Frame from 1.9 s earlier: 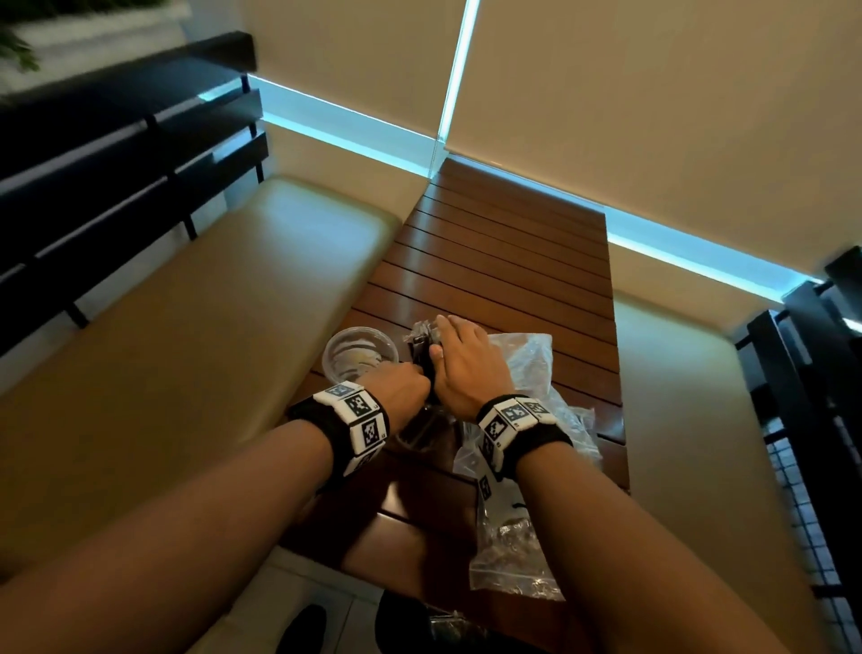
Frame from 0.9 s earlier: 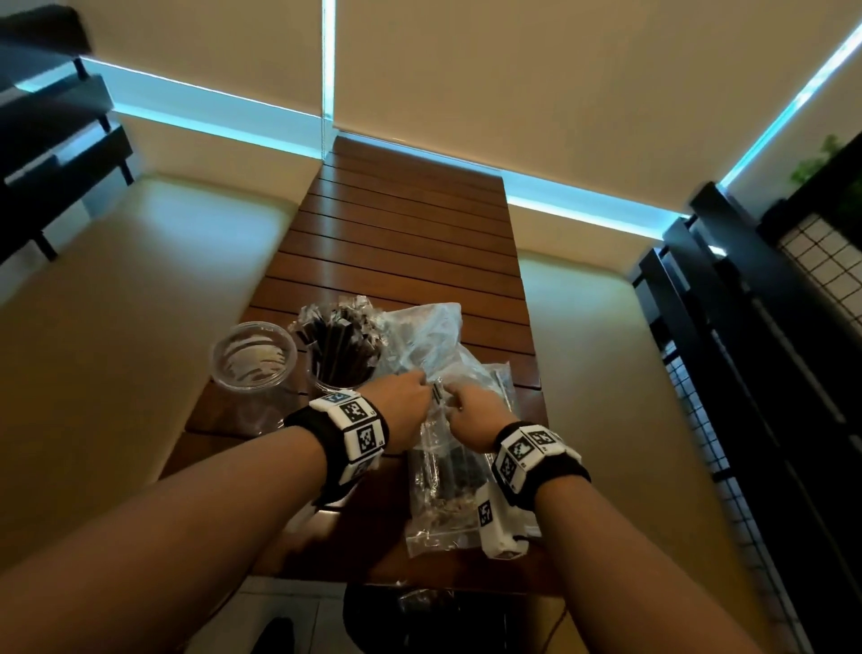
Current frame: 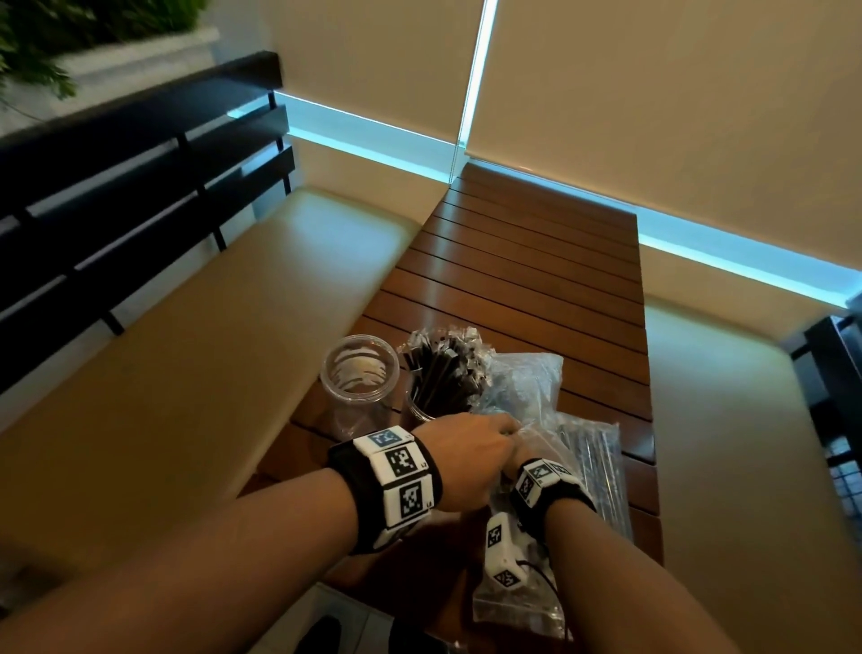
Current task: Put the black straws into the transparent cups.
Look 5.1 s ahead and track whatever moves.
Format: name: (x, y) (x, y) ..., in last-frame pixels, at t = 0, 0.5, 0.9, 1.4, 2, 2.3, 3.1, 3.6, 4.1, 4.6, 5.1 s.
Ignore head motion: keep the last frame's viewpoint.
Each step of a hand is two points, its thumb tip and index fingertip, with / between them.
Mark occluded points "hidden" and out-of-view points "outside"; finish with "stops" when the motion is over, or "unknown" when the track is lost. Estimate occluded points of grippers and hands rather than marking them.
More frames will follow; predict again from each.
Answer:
crumpled translucent plastic bag: (523, 398) (527, 401) (526, 395) (546, 409) (509, 410) (463, 411) stops
bunch of wrapped black straws: hidden hidden (536, 430) (682, 368) (498, 276) (501, 269) (487, 323) (453, 368) hidden hidden hidden
left hand: (498, 470)/(527, 432) (496, 463)/(522, 430) (524, 438)/(530, 426) (542, 429)/(547, 399) (555, 272)/(535, 307) (539, 296)/(491, 318) (427, 396)/(429, 376) (422, 382)/(441, 364) (413, 372)/(404, 346) (406, 409)/(403, 407) (399, 411)/(404, 424)
right hand: (496, 456)/(497, 448) (509, 451)/(512, 440) (541, 440)/(544, 439) (724, 379)/(740, 378) (468, 396)/(479, 366) (668, 106)/(617, 142) (507, 269)/(517, 297) (428, 341)/(475, 322) (431, 336)/(430, 332) (401, 374)/(423, 358) (410, 365)/(430, 350)

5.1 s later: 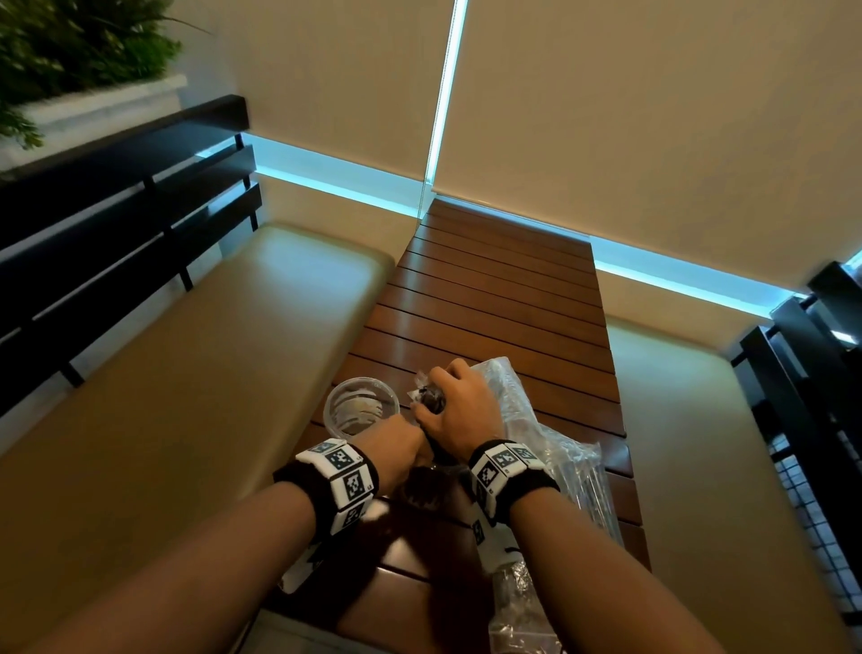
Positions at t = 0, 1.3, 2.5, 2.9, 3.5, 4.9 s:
crumpled translucent plastic bag: (509, 401) (512, 422) (508, 425) (515, 430) (505, 420) (517, 401)
left hand: (405, 452)/(410, 463) (535, 476)/(507, 479) (495, 477)/(505, 461) (494, 479)/(501, 462) (489, 472)/(501, 446) (553, 406)/(562, 364)
right hand: (412, 406)/(429, 390) (561, 485)/(554, 492) (488, 464)/(489, 452) unknown

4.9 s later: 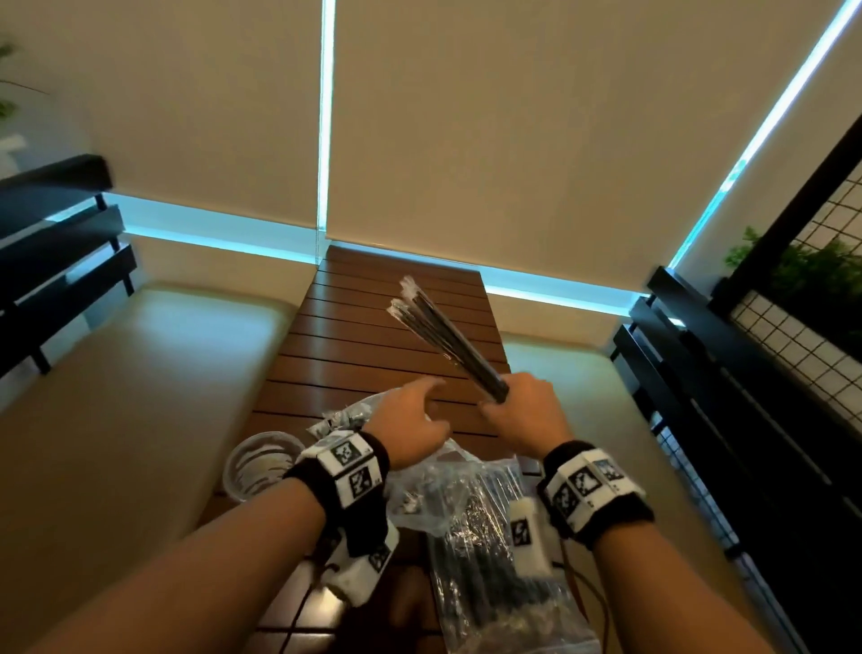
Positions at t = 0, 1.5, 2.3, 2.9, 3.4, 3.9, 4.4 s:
bunch of wrapped black straws: (465, 353) (323, 416) (350, 448) (359, 428) (352, 446) hidden hidden
left hand: (444, 423)/(449, 384) (353, 308)/(321, 354) (375, 389)/(344, 421) (390, 323)/(375, 370) (398, 386)/(367, 406) (385, 423)/(366, 413) (405, 448)/(395, 394)
right hand: (484, 404)/(488, 408) (318, 482)/(345, 414) (318, 466)/(335, 420) (331, 446)/(348, 432) (323, 460)/(339, 428) (323, 469)/(341, 416) (336, 507)/(353, 438)

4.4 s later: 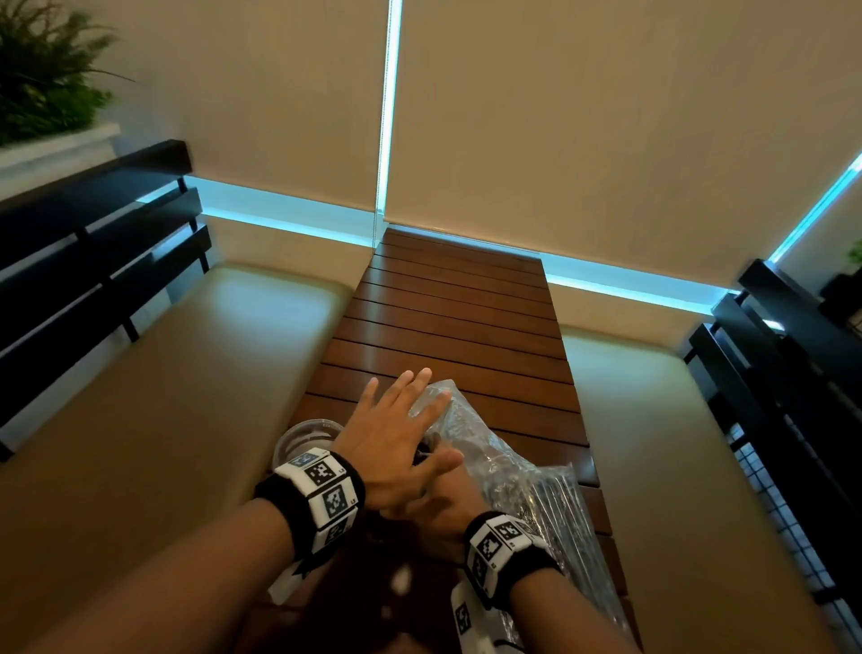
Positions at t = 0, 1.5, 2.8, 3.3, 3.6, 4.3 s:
crumpled translucent plastic bag: (469, 434) (486, 438) (466, 420) (523, 515) stops
bunch of wrapped black straws: hidden hidden (499, 438) (562, 343) (499, 325) (394, 321)
left hand: (456, 455)/(448, 394) (446, 466)/(486, 444) (462, 446)/(466, 409) (486, 471)/(525, 428) (475, 466)/(472, 457) (439, 326)/(411, 366)
right hand: (381, 505)/(402, 434) (437, 496)/(443, 470) (534, 451)/(537, 450) (571, 371)/(577, 376) (500, 358)/(501, 355) (477, 329)/(473, 306)

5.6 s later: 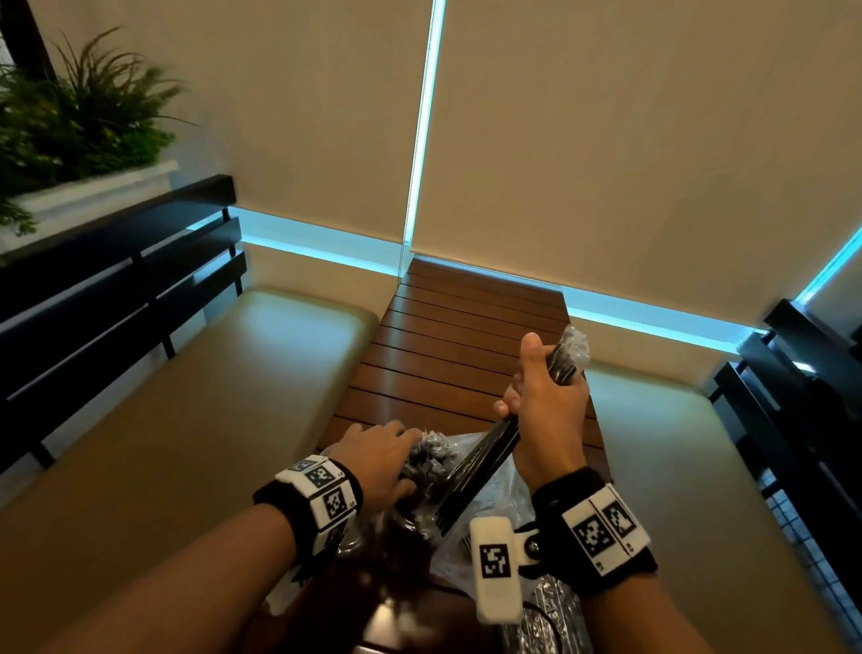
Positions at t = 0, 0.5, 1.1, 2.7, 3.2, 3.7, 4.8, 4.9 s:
crumpled translucent plastic bag: (488, 492) (488, 492) (488, 492) (543, 493) (539, 458) (551, 426) (518, 455) (518, 455)
bunch of wrapped black straws: (498, 442) (454, 439) (433, 467) hidden hidden hidden hidden hidden
bunch of wrapped black straws: hidden hidden hidden hidden hidden (540, 476) (506, 388) (485, 383)
left hand: (419, 481)/(424, 427) (399, 471)/(417, 450) (396, 480)/(407, 464) (517, 475)/(531, 473) (538, 533)/(564, 523) (520, 449)/(534, 444) (544, 317)/(519, 249) (514, 276)/(507, 243)
right hand: (529, 336)/(529, 356) (464, 363)/(457, 399) (420, 438)/(432, 445) (476, 512)/(480, 502) unknown

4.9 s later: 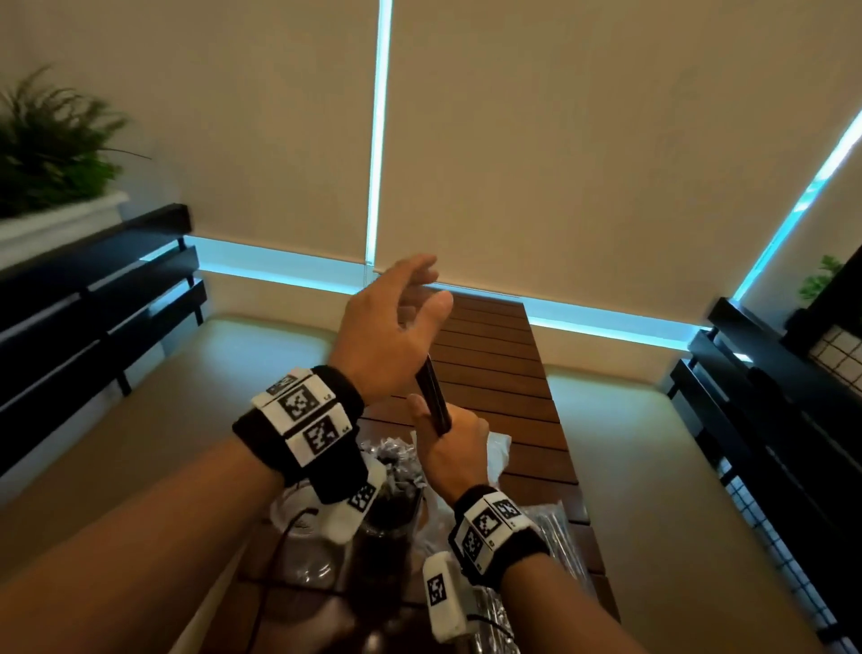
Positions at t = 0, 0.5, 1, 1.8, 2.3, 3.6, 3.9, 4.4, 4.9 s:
clear pack of wrapped straws: (552, 553) (552, 553) (552, 553) (552, 553) (552, 553) (552, 553) (549, 607) (592, 595) (611, 577)
bunch of wrapped black straws: (432, 395) (391, 401) (343, 400) hidden hidden hidden hidden hidden hidden
left hand: (445, 292)/(440, 262) (423, 358)/(392, 345) (361, 332)/(344, 336) (413, 442)/(405, 417) (434, 485)/(421, 462) (520, 625)/(493, 607) outside (519, 624)/(514, 605) (534, 505)/(514, 496)
right hand: (409, 393)/(442, 439) (372, 401)/(390, 439) (335, 472)/(365, 410) (356, 492)/(379, 443) (381, 520)/(386, 502) (513, 526)/(519, 537) (551, 635)/(549, 621) (529, 645)/(537, 621) (542, 480)/(540, 492)

